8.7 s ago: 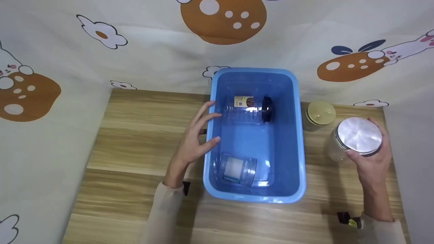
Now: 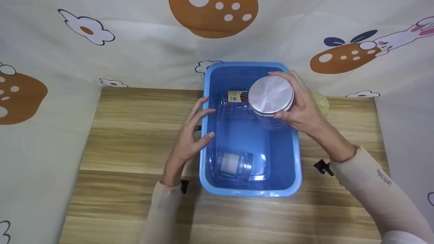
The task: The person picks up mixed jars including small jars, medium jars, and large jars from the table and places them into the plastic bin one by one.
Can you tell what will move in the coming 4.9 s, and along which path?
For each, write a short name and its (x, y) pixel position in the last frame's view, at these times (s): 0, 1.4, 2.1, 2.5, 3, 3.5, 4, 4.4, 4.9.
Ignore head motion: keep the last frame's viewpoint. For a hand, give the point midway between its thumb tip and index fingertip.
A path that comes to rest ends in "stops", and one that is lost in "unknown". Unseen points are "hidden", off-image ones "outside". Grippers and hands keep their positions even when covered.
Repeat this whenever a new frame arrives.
clear jar with silver lid: (271, 102) (254, 108) (249, 113) (248, 116) (247, 119) (248, 124) (247, 127) (247, 129) (246, 134)
right hand: (269, 96) (242, 109) (235, 113) (233, 116) (230, 120) (227, 126) (227, 131) (227, 133) (229, 139)

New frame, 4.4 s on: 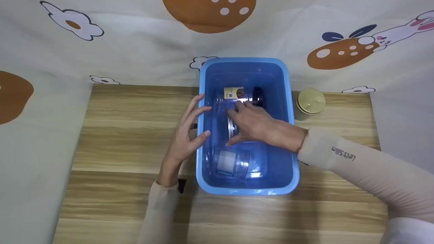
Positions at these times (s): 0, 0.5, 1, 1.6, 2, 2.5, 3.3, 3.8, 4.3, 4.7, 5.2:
clear jar with silver lid: (243, 126) (243, 131) (243, 132) (243, 133) (243, 134) (240, 135) stops

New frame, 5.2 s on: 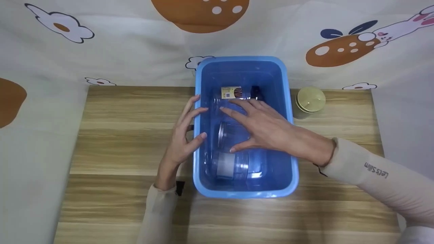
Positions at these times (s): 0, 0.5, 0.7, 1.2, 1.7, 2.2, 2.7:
right hand: (222, 132) (230, 127) (231, 127) (236, 120) (253, 109) (262, 106) (276, 102)

